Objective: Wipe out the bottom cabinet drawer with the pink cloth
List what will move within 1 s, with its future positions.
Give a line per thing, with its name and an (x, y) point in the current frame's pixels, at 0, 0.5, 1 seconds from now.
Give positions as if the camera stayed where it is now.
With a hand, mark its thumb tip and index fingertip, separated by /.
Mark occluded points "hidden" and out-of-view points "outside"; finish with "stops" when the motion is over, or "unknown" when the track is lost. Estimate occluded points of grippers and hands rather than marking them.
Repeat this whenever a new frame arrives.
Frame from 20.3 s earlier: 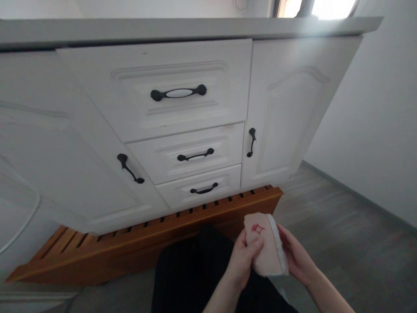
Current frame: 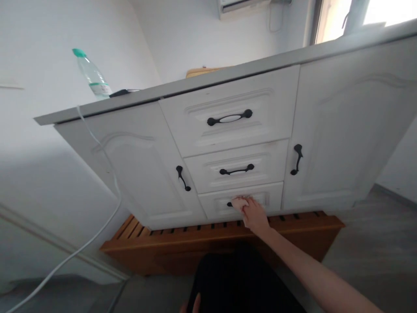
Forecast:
pink cloth: (240, 203) (240, 213) (250, 254)
white drawer with black handle: (241, 203) (243, 210) (252, 236)
right hand: (243, 209)/(241, 206) (243, 219)/(244, 215) (259, 265)/(256, 262)

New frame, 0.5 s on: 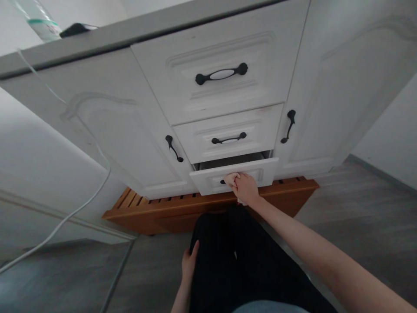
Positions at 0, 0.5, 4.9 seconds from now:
pink cloth: (232, 180) (240, 210) (253, 174)
white drawer with black handle: (235, 177) (242, 197) (237, 204)
left hand: (198, 240)/(197, 248) (194, 242)/(189, 244) (243, 214)/(245, 202)
right hand: (234, 185)/(236, 182) (246, 217)/(244, 215) (255, 169)/(252, 168)

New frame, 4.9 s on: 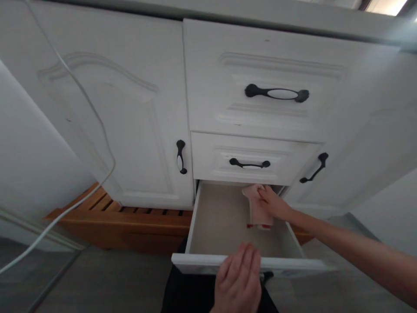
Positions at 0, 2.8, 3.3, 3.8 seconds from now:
pink cloth: (258, 207) (216, 189) (202, 250) (222, 201)
right hand: (262, 202)/(257, 200) (218, 196)/(216, 196) (216, 262)/(217, 261) (227, 211)/(227, 211)

